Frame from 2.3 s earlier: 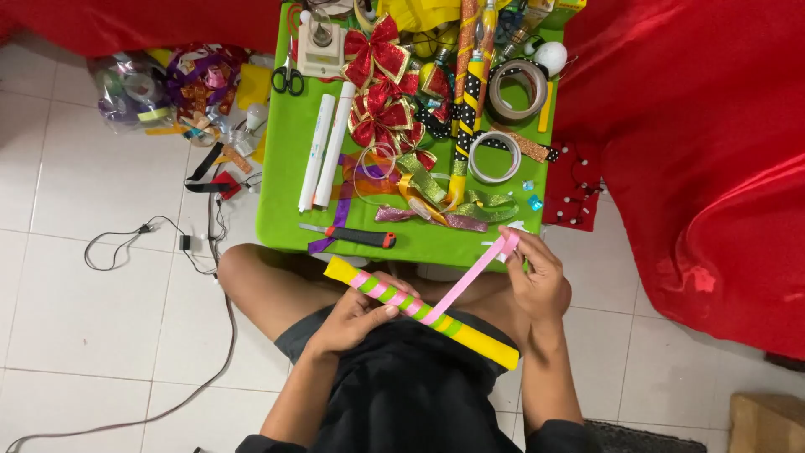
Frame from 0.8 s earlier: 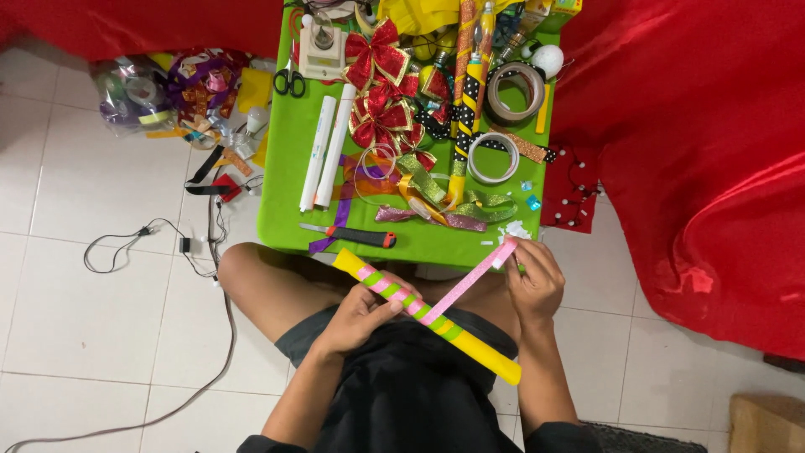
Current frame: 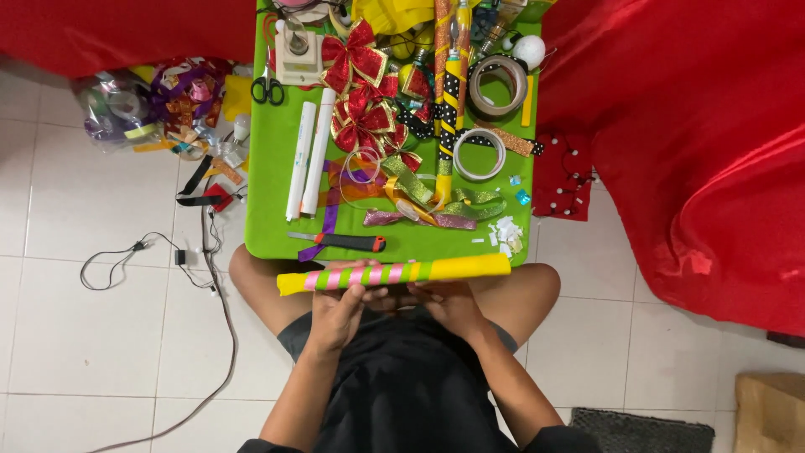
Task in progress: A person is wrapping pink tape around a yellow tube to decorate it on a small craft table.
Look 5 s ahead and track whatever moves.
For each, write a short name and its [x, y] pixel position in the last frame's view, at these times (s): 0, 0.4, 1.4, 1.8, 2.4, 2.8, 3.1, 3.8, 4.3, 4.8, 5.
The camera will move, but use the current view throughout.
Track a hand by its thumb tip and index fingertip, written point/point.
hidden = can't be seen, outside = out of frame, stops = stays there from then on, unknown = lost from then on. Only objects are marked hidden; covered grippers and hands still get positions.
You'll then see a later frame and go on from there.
yellow tube with green spiral stripes: [395, 273] [369, 248] [396, 281] [402, 300] [397, 311] [397, 288] [393, 278] [385, 281] [379, 279] stops
pink ribbon tape: [375, 274] [396, 278] [411, 282] [443, 295] [440, 297] [440, 287] [430, 284] [393, 283] [388, 282] [383, 278] [381, 281]
left hand: [360, 285]/[362, 264] [340, 265]/[337, 245] [381, 293]/[381, 273] [381, 307]/[385, 289] [379, 325]/[390, 309] [387, 319]/[385, 261] [411, 290]/[407, 271] [399, 294]/[389, 257] [406, 300]/[385, 252] [416, 293]/[374, 243] [414, 296]/[371, 242]
right hand: [415, 292]/[416, 287] [416, 316]/[418, 316] [498, 300]/[474, 293] [509, 285]/[480, 266] [462, 316]/[451, 264] [456, 308]/[458, 240] [445, 304]/[451, 249] [444, 302]/[433, 266] [439, 297]/[429, 268] [426, 302]/[420, 276] [431, 304]/[427, 272]

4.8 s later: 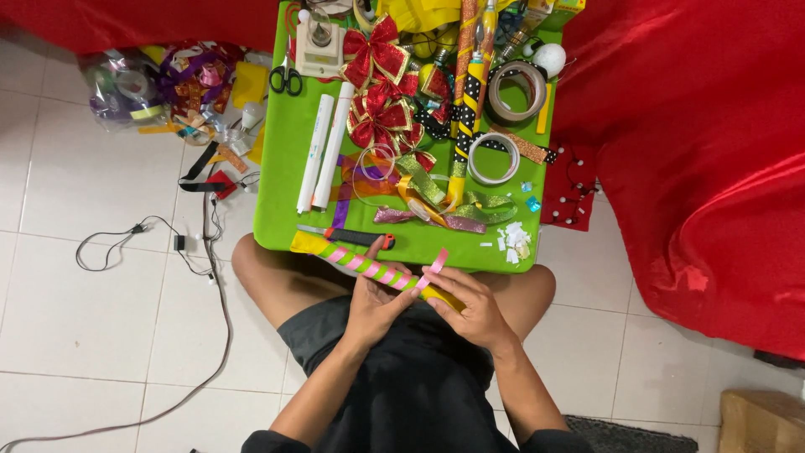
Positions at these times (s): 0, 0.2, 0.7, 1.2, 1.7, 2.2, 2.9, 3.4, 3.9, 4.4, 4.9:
yellow tube with green spiral stripes: [377, 272] [376, 276] [372, 278] [370, 278] [369, 274] [369, 273] [365, 282] [366, 289] [369, 297] [353, 278] [335, 279]
pink ribbon tape: [386, 276] [384, 278] [372, 278] [365, 276] [364, 273] [365, 272] [365, 282] [366, 289] [374, 297] [350, 278] [335, 279]
left hand: [418, 292]/[378, 239] [416, 295]/[376, 239] [414, 299]/[376, 240] [415, 298]/[390, 253] [416, 292]/[385, 245] [417, 293]/[387, 244] [422, 302]/[402, 267] [424, 302]/[404, 272] [424, 308]/[409, 286] [405, 291]/[384, 275] [391, 278]/[367, 270]
right hand: [428, 302]/[424, 275] [433, 304]/[431, 272] [440, 302]/[429, 297] [430, 309]/[429, 284] [431, 303]/[430, 283] [437, 300]/[433, 284] [429, 309]/[430, 287] [429, 302]/[431, 285] [432, 299]/[431, 288] [461, 287]/[449, 277] [434, 312]/[433, 298]

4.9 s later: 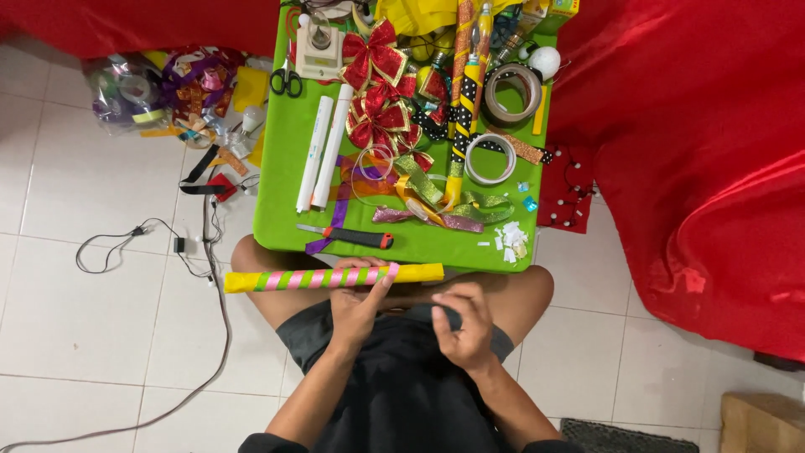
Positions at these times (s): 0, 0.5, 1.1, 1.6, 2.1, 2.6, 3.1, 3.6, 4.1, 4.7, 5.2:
yellow tube with green spiral stripes: [335, 278] [339, 304] [335, 297] [333, 287] [337, 286] [333, 281] [352, 270] [368, 273] [363, 270] [371, 274] [360, 273]
pink ribbon tape: [335, 278] [340, 303] [340, 296] [335, 287] [342, 287] [338, 281] [357, 271] [370, 274] [367, 273] [373, 275] [364, 274]
left hand: [391, 277]/[366, 269] [402, 290]/[376, 280] [404, 286]/[378, 277] [402, 293]/[376, 278] [406, 290]/[381, 277] [402, 296]/[378, 278] [406, 298]/[393, 280] [411, 305]/[402, 285] stops
right hand: [433, 309]/[433, 295] [405, 331]/[424, 276] [413, 313]/[419, 269] [423, 293]/[421, 288] [426, 290]/[431, 284] [421, 304]/[408, 285] [423, 314]/[423, 306] [430, 323]/[429, 320] [422, 317]/[435, 315] [432, 321]/[437, 319] [432, 312]/[431, 310]

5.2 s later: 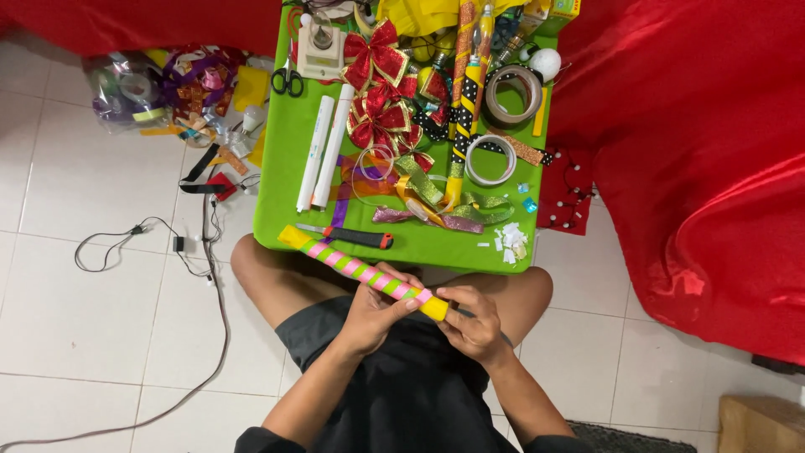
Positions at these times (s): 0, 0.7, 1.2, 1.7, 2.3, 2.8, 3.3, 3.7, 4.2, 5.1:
yellow tube with green spiral stripes: [364, 272] [335, 308] [356, 348] [355, 352] [352, 350] [354, 351] [353, 351] [353, 351] [353, 353] [356, 370]
pink ribbon tape: [367, 273] [348, 307] [366, 340] [363, 346] [360, 344] [363, 345] [361, 344] [362, 345] [362, 346] [365, 361]
left hand: [417, 303]/[404, 283] [414, 312]/[389, 293] [424, 309]/[408, 301] [425, 313]/[405, 308] [427, 314]/[405, 307] [427, 313]/[407, 306] [427, 314]/[407, 308] [427, 315]/[407, 309] [427, 316]/[407, 310] [420, 326]/[405, 320]
right hand: [435, 312]/[434, 310] [456, 310]/[459, 297] [435, 309]/[433, 306] [429, 318]/[427, 315] [428, 316]/[426, 310] [426, 316]/[428, 308] [426, 317]/[429, 311] [428, 317]/[430, 315] [429, 318]/[430, 318] [428, 320]/[423, 317]

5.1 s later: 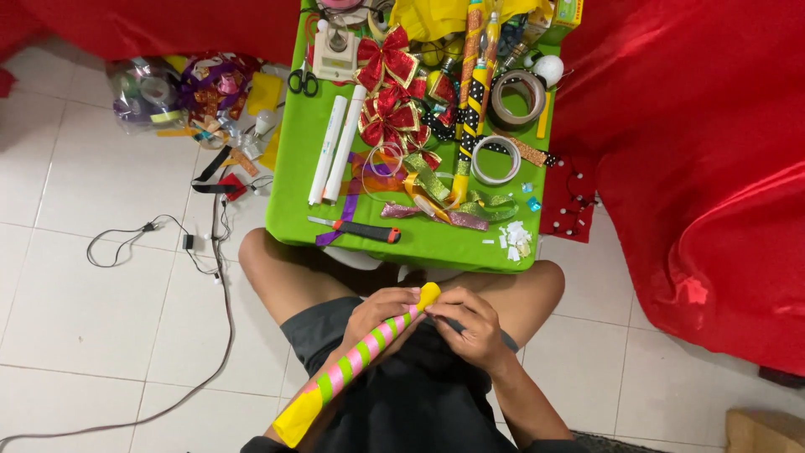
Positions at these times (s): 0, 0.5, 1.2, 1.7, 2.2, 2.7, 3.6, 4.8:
yellow tube with green spiral stripes: [360, 357] [365, 332] [354, 329] [357, 310] [364, 301] [356, 313] [356, 326] [360, 335]
pink ribbon tape: [369, 349] [377, 328] [366, 324] [369, 305] [375, 296] [365, 305] [362, 321] [366, 331]
left hand: [423, 315]/[408, 309] [433, 318]/[422, 305] [419, 322]/[408, 307] [423, 302]/[407, 286] [438, 280]/[418, 268] [431, 277]/[407, 271] [430, 298]/[404, 286] [435, 306]/[411, 292]
right hand: [430, 311]/[426, 308] [440, 315]/[437, 315] [429, 319]/[427, 308] [430, 297]/[446, 304] [439, 275]/[457, 285] [438, 277]/[437, 281] [430, 303]/[437, 295] [437, 305]/[444, 298]

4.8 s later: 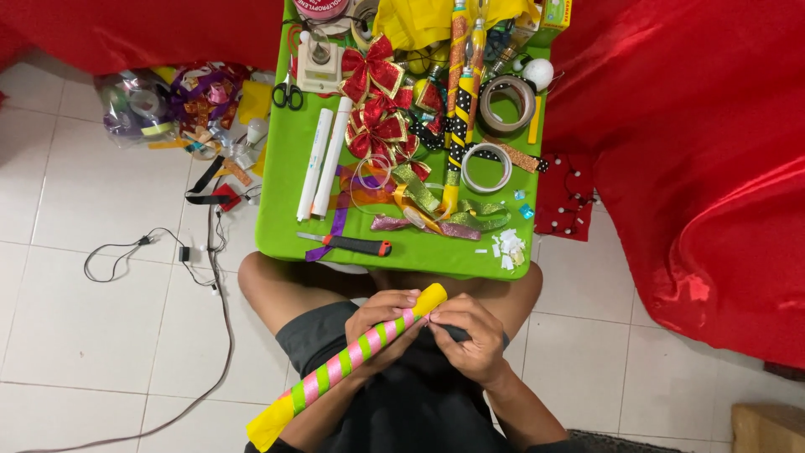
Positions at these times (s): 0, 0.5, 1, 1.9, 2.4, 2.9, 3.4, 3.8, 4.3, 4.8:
yellow tube with green spiral stripes: [351, 359] [350, 362] [349, 364] [366, 380] [367, 383] stops
pink ribbon tape: [357, 354] [357, 357] [355, 359] [359, 387] [361, 390] stops
left hand: [426, 325]/[401, 313] [426, 328]/[400, 318] [425, 329]/[399, 319] [426, 340]/[399, 339] [424, 343]/[399, 343] stops
right hand: [428, 324]/[434, 318] [428, 327]/[430, 318] [427, 330]/[430, 322] [429, 340]/[434, 334] stops

